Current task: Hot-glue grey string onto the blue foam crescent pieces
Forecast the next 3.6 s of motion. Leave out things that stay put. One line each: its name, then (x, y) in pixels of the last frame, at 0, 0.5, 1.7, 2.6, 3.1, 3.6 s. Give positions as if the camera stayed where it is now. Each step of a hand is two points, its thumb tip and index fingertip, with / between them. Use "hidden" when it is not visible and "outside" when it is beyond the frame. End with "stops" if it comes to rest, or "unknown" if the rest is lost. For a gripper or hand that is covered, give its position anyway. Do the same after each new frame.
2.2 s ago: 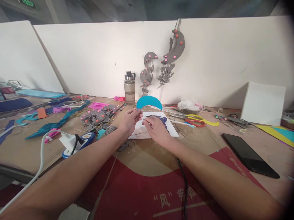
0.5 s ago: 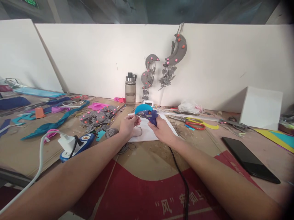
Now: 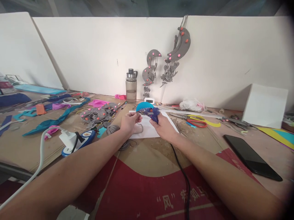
blue foam crescent: (144, 106) (143, 105) (148, 99) (157, 107) (161, 106) (161, 107)
dark blue hot glue gun: (152, 113) (152, 113) (161, 115) hidden hidden hidden
grey string: (142, 128) (142, 128) (143, 124) (149, 131) stops
left hand: (141, 113)/(139, 115) (140, 112)/(139, 114) (141, 108)/(140, 110) (149, 113)/(148, 115) (150, 114)/(150, 116) (149, 114)/(151, 117)
right hand: (151, 120)/(152, 116) (152, 120)/(152, 114) (161, 118)/(166, 123) (153, 114)/(153, 117) stops

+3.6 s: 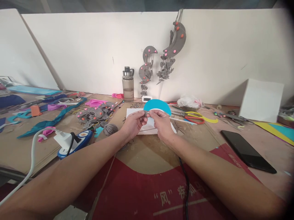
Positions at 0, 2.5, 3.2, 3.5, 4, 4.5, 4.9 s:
blue foam crescent: (158, 105) (137, 98) (120, 85) (103, 81) (126, 91) (135, 99) (133, 101)
dark blue hot glue gun: hidden (165, 110) (165, 110) (165, 110) (160, 115) (163, 109) (155, 101)
grey string: (147, 130) (147, 116) (143, 109) (141, 101) (153, 136) stops
left hand: (146, 112)/(147, 115) (146, 110)/(144, 112) (127, 96)/(127, 95) (112, 90)/(110, 88) (134, 102)/(134, 105) (142, 111)/(141, 114) (139, 111)/(139, 114)
right hand: (150, 112)/(150, 114) (150, 113)/(151, 113) (147, 116)/(147, 119) (155, 107)/(155, 109) (159, 117)/(167, 120) (162, 116)/(164, 117) (155, 113)/(154, 108)

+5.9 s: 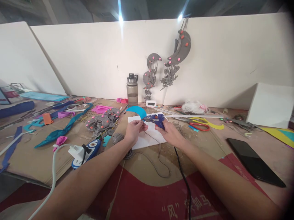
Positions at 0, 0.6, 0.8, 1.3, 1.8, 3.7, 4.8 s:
blue foam crescent: (137, 110) (135, 110) (135, 109) (137, 110) (133, 108) (146, 109) (146, 109)
dark blue hot glue gun: (157, 119) (156, 119) (156, 119) (157, 119) (164, 116) hidden hidden
left hand: (144, 121)/(144, 123) (142, 119)/(142, 122) (142, 119)/(142, 122) (144, 120)/(144, 123) (142, 117)/(141, 120) (152, 123)/(151, 123) (153, 123)/(152, 125)
right hand: (156, 126)/(156, 122) (158, 127)/(156, 121) (158, 127)/(156, 121) (158, 126)/(156, 122) (164, 122)/(164, 122) (158, 121)/(158, 123) (156, 122)/(156, 124)

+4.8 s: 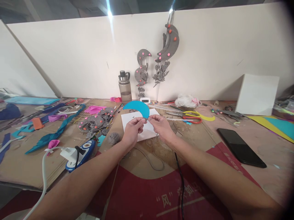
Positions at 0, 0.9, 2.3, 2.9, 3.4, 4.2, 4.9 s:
blue foam crescent: (138, 106) (149, 109) (155, 112) (155, 111) (156, 112) (159, 110) (157, 112)
left hand: (145, 119)/(145, 122) (150, 124)/(148, 122) (147, 120)/(145, 122) (146, 120)/(145, 123) (146, 120)/(143, 120) (143, 116)/(147, 120) (146, 120)/(145, 122)

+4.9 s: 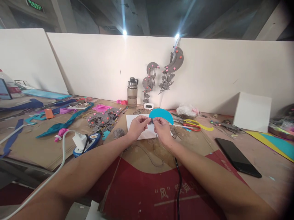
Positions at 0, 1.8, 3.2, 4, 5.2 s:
blue foam crescent: (161, 114) (161, 113) (165, 112) (145, 112) (136, 108)
left hand: (150, 119)/(149, 122) (144, 120)/(144, 124) (147, 118)/(147, 117) (150, 121)/(148, 121) (144, 116)/(142, 117)

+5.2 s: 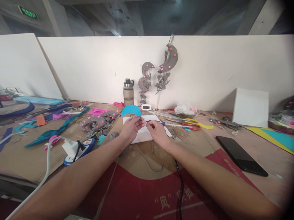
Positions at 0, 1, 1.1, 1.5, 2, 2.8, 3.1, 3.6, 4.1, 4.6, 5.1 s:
dark blue hot glue gun: (162, 124) (158, 117) (158, 116) (156, 114) (152, 121) (151, 124) stops
left hand: (140, 118)/(139, 118) (142, 124)/(140, 125) (141, 124)/(140, 126) (140, 124)/(139, 125) (138, 123)/(137, 124) stops

